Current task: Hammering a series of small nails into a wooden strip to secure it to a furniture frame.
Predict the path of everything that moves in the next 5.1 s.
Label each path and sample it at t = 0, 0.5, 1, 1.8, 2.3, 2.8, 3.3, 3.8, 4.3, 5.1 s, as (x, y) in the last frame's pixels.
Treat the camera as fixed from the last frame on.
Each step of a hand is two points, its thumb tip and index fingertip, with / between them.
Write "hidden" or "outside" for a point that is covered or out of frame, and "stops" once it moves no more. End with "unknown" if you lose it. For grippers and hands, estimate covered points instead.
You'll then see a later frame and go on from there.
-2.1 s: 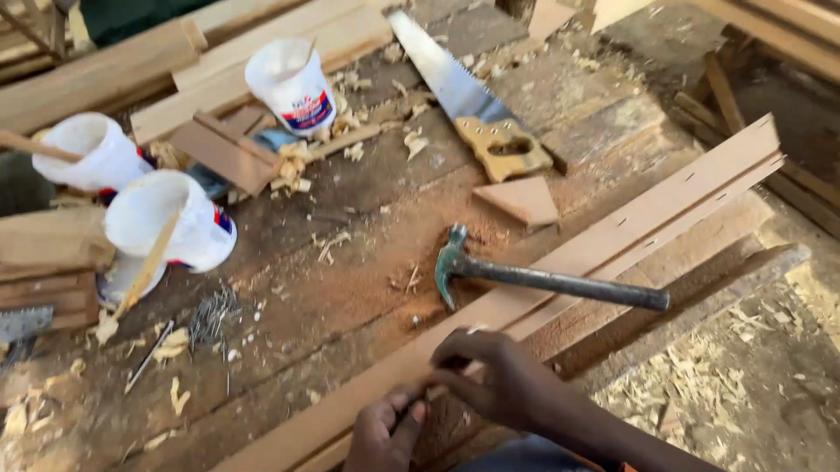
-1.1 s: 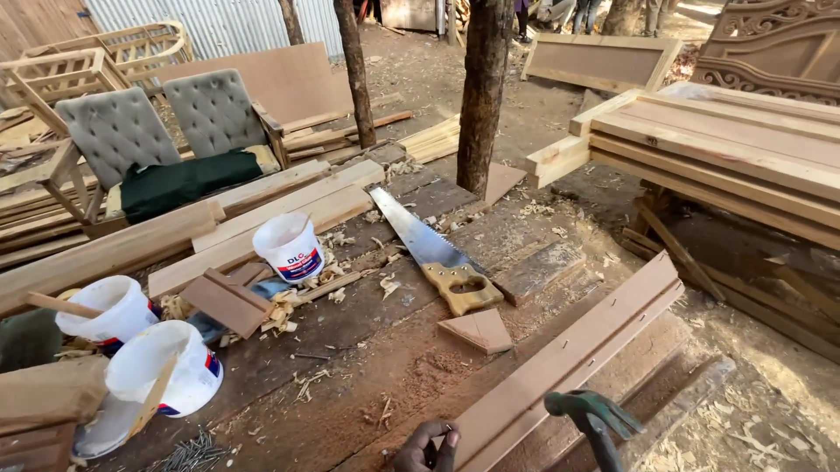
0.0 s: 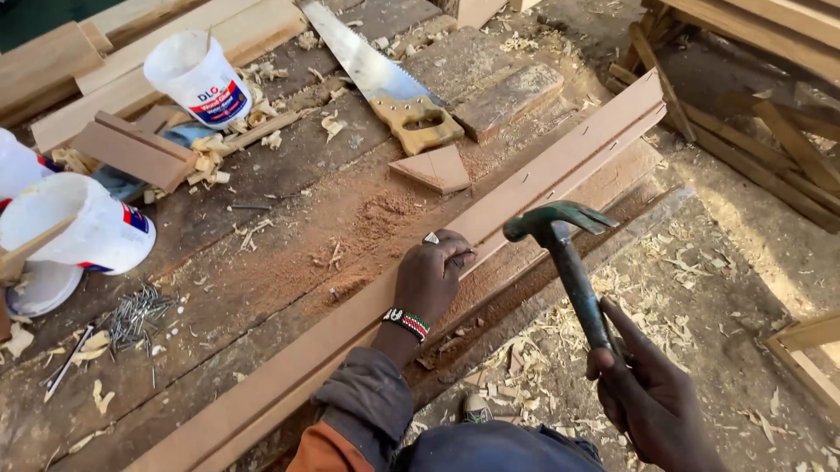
green claw hammer: (580, 291) (556, 283) (594, 259) hidden hidden (547, 274) (582, 252) (517, 239) (524, 234) (461, 328)
left hand: (469, 257)/(468, 251) (463, 261)/(471, 254) (415, 249)/(417, 236) unknown
right hand: (604, 357)/(608, 306) (598, 358)/(589, 300) (630, 351)/(634, 286) unknown

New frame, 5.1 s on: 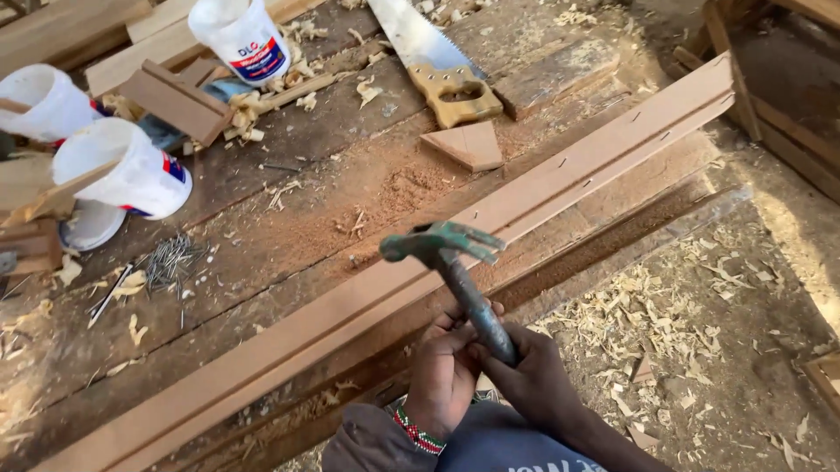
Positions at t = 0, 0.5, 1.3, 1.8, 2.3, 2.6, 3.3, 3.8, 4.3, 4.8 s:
green claw hammer: (472, 302) (508, 287) (469, 338) (435, 342) (480, 339) (433, 335) (412, 370) (443, 348) (460, 332) (408, 308)
small steel nail: hidden hidden hidden hidden hidden hidden hidden hidden (319, 277) (336, 276)
left hand: (478, 325)/(484, 303) (491, 344)/(498, 330) (355, 307)/(362, 306) (351, 319)/(368, 304) (307, 308)/(288, 304) (292, 317)/(281, 316) (416, 425)/(434, 392) (442, 425)/(452, 413) (317, 283)/(319, 274) (330, 279)/(335, 271)
right hand: (474, 354)/(484, 359) (499, 346)/(517, 358) (486, 398)/(493, 407) (482, 419)/(470, 362) (507, 436)/(514, 373) (451, 402)/(465, 345) (426, 436)/(438, 442) (442, 412)/(457, 420) (462, 398)/(471, 403) (440, 365)/(436, 311)

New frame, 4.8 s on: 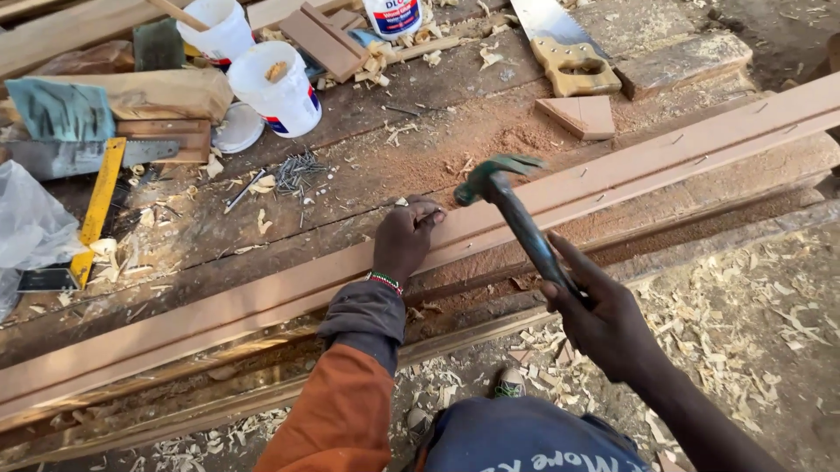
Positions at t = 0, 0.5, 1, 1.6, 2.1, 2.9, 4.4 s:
green claw hammer: (529, 236) (502, 220) (514, 221) (465, 274) (479, 270) (426, 296) (462, 324)
left hand: (442, 212)/(444, 209) (435, 215)/(441, 211) (388, 202)/(381, 202) (466, 306)/(465, 291) (465, 312)/(472, 306) (345, 278)/(350, 280) (283, 222)/(293, 233)
right hand: (553, 290)/(554, 245) (538, 258)/(525, 226) (548, 255)/(534, 228) (469, 327)/(495, 341) (473, 323)/(489, 334) (443, 348)/(447, 352) (488, 373)/(490, 334)

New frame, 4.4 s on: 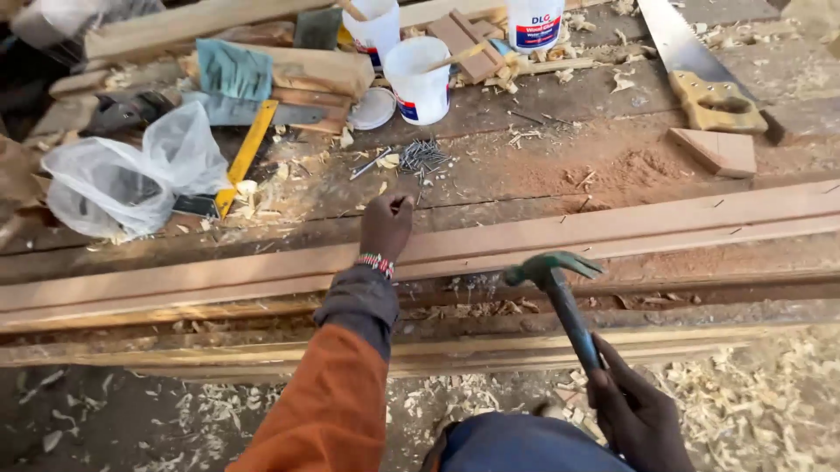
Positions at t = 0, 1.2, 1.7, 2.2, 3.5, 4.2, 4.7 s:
green claw hammer: (572, 324) (619, 315) (581, 314) (506, 264) (545, 344) (572, 374) (548, 370)
small steel nail: hidden (393, 237) (452, 230) (452, 235) hidden (453, 242) (453, 242)
left hand: (411, 196)/(413, 209) (389, 242)/(390, 235) (448, 230)/(453, 234) (448, 236)/(455, 229) (377, 180)/(385, 192) (434, 191)/(408, 180) (372, 257)/(382, 249)
right hand: (598, 376)/(599, 341) (646, 361)/(635, 318) (592, 367)/(596, 330) (523, 318)/(526, 275) (554, 396)/(557, 367) (577, 433)/(585, 404) (557, 424)/(572, 399)

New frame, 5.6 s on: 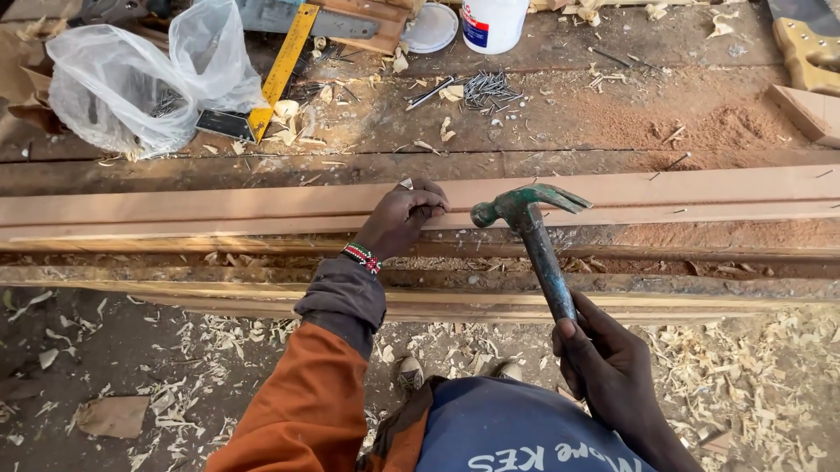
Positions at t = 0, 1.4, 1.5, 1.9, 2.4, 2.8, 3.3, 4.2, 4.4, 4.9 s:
green claw hammer: (546, 269) (524, 209) (552, 208) (529, 258) (614, 300) (651, 320) (681, 344) (581, 314) (584, 313) (594, 232)
small steel nail: (446, 210) (468, 212) stops
left hand: (439, 201)/(446, 216) (388, 191)/(405, 182) (384, 191)/(395, 180) (410, 206)/(399, 171) (494, 216)/(469, 164) (496, 93)/(491, 107) (511, 107)/(498, 114) (492, 161)/(501, 165) (497, 165)/(500, 167) (500, 173)/(498, 169)
right hand: (566, 327)/(564, 286) (554, 296)/(559, 236) (576, 299)/(583, 238) (549, 313)/(548, 272) (625, 363)/(632, 327) (659, 386)/(667, 346) (682, 409)/(693, 375) (604, 373)/(606, 336) (607, 372)/(606, 334) (609, 288)/(611, 252)

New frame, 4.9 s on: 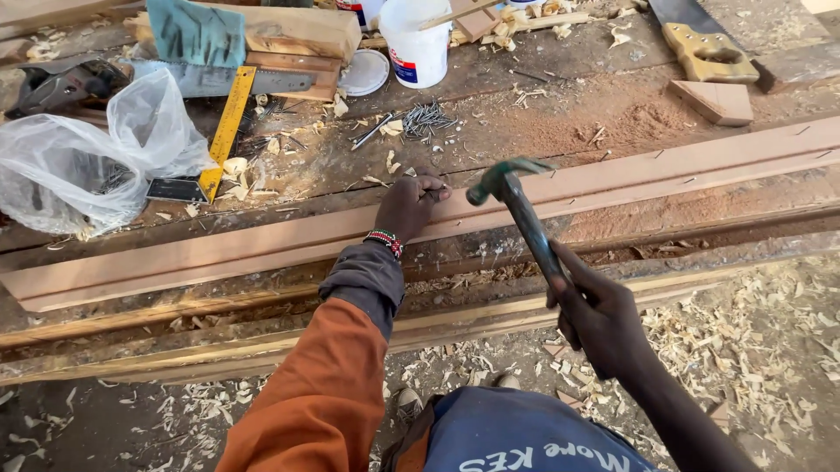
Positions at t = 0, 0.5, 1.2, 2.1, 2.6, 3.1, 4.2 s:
green claw hammer: (533, 233) (510, 202) (555, 237) (627, 337) (604, 330) (573, 318) (470, 280)
small steel nail: hidden hidden hidden hidden hidden (377, 190) (348, 243)
left hand: (447, 193)/(446, 189) (451, 193)/(451, 188) (414, 169)/(415, 159) (438, 136)/(423, 123) (418, 127)/(412, 127) (373, 202)/(374, 187) (346, 244)/(348, 243)
right hand: (556, 282)/(552, 249) (540, 232)/(530, 206) (573, 286)/(573, 247) (637, 396)/(642, 358) (624, 387)/(622, 349) (597, 370)/(593, 331) (503, 331)/(497, 282)

